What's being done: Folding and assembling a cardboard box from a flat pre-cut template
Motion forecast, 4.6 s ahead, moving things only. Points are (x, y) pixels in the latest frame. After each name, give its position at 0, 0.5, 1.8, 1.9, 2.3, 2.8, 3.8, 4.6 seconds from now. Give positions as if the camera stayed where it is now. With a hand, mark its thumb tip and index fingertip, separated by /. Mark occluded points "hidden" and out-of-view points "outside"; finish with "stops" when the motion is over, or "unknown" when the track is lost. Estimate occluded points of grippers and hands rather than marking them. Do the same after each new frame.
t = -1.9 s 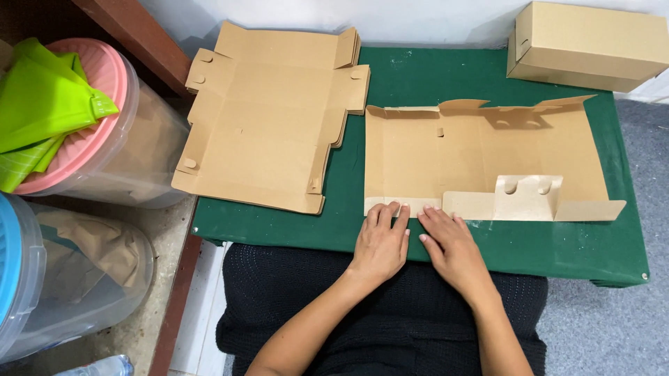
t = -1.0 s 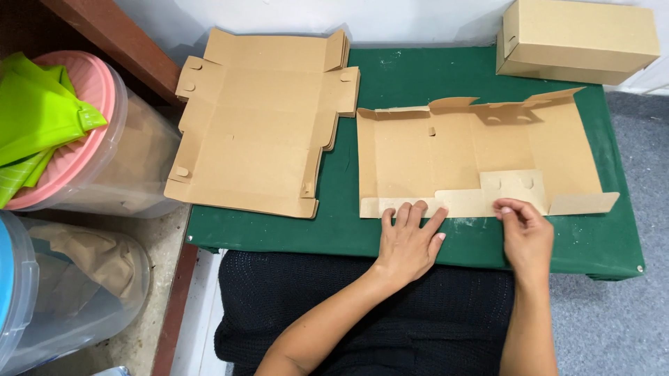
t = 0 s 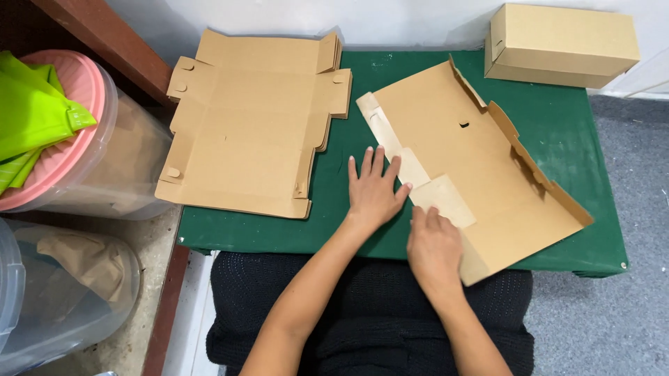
brown cardboard box template: (468, 170) (450, 153) (423, 143) (422, 141) (418, 142) (421, 141) (419, 139) (425, 134)
left hand: (409, 187)/(397, 160) (381, 147)/(381, 125) (395, 188)/(396, 164) (387, 181)/(382, 154) (345, 176)/(354, 152) (336, 177)/(346, 160) (355, 188)/(347, 158) (366, 189)/(358, 167)
right hand: (415, 223)/(417, 209) (458, 226)/(465, 205) (430, 232)/(430, 224) (463, 226)/(460, 221) (466, 202)/(462, 190) (513, 185)/(500, 169) (493, 224)/(491, 184) (487, 182)/(501, 183)

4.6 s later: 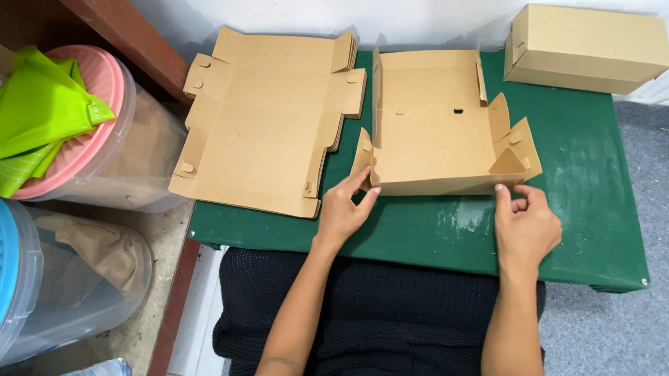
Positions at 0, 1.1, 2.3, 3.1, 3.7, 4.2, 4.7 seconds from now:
left hand: (377, 191)/(369, 168) (372, 174)/(368, 160) (361, 175)/(351, 153) (369, 174)/(356, 155) (368, 176)/(359, 156) (372, 175)/(362, 157) (373, 172)/(365, 161)
right hand: (503, 187)/(517, 189) (377, 188)/(384, 180) (377, 186)/(378, 173) (376, 185)/(379, 172) (377, 184)/(378, 171) (376, 186)/(375, 176) (378, 176)/(379, 182)

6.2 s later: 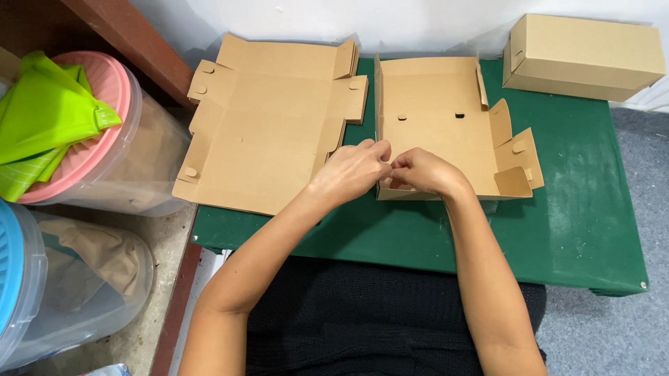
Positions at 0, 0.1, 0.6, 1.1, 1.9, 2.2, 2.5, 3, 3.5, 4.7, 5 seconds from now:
left hand: (375, 168)/(378, 177) (376, 169)/(375, 175) (386, 169)/(405, 163) (513, 209)/(522, 180) (506, 198)/(512, 178) (493, 182)/(514, 173) (494, 185)/(509, 164) (500, 176)/(508, 173) (499, 173)/(503, 176) (498, 185)/(500, 188) (492, 165)/(494, 164)
right hand: (392, 175)/(392, 187) (402, 169)/(398, 177) (538, 157)/(545, 147) (521, 177)/(521, 170) (510, 180)/(520, 164) (509, 185)/(521, 167) (511, 185)/(521, 167) (509, 180)/(515, 174) (511, 187)/(516, 175) (505, 177)/(512, 172) (516, 183)/(516, 175)

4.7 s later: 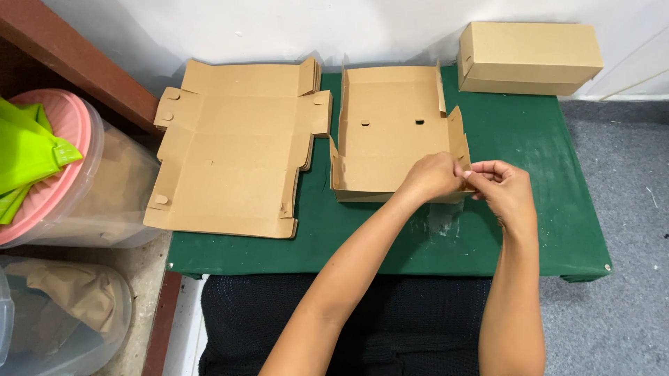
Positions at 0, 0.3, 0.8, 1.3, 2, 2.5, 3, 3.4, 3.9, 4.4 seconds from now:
brown cardboard box template: (398, 142) (399, 140) (401, 140) (403, 142) (409, 134) stops
left hand: (459, 182)/(462, 184) (450, 163)/(453, 163) (344, 142)/(325, 126) (337, 152)/(334, 161) (334, 153)/(328, 168) (338, 157)/(338, 165) (347, 159)/(344, 166) (342, 164)/(340, 168) stops
right hand: (465, 174)/(471, 168) (476, 179)/(475, 171) (377, 129)/(372, 121) (340, 119)/(337, 118) (354, 149)/(362, 140) (350, 160)/(351, 157) (355, 163)/(350, 156) (355, 165)/(352, 156) (350, 159)/(351, 154) (349, 160)/(347, 153)

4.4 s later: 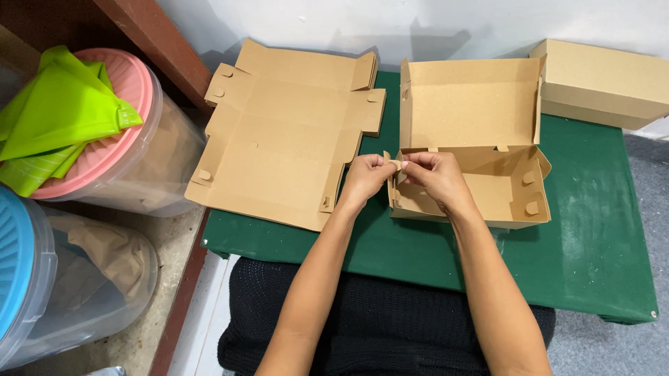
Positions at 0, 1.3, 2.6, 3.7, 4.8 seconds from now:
brown cardboard box template: (470, 151) (470, 152) (465, 146) (439, 153) (437, 146)
left hand: (394, 170)/(390, 175) (390, 156)/(392, 165) (376, 152)/(383, 154) (516, 149)/(510, 152) (493, 149)/(502, 141)
right hand: (402, 165)/(399, 158) (409, 169)/(402, 174) (529, 172)/(542, 163) (523, 192)/(529, 167) (520, 181)/(528, 160)

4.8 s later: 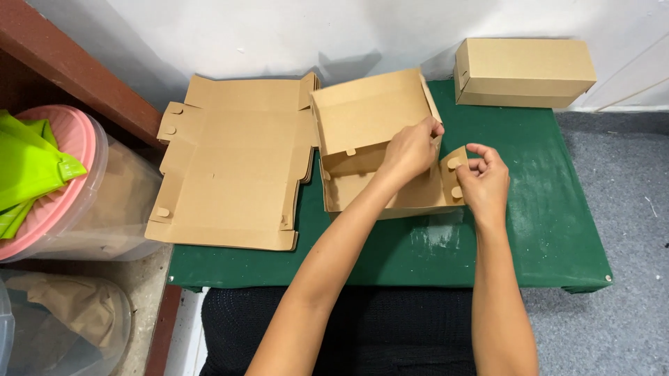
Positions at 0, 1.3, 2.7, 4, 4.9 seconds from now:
brown cardboard box template: (383, 149) (384, 152) (384, 153) (384, 150) (397, 153)
left hand: (432, 144)/(439, 136) (440, 175)/(441, 165) (439, 169)/(440, 168) (318, 116)/(319, 108) (324, 138)/(326, 147)
right hand: (462, 170)/(466, 149) (447, 163)/(458, 148) (450, 160)/(453, 156) (439, 139)/(460, 135) (463, 152)/(470, 130)

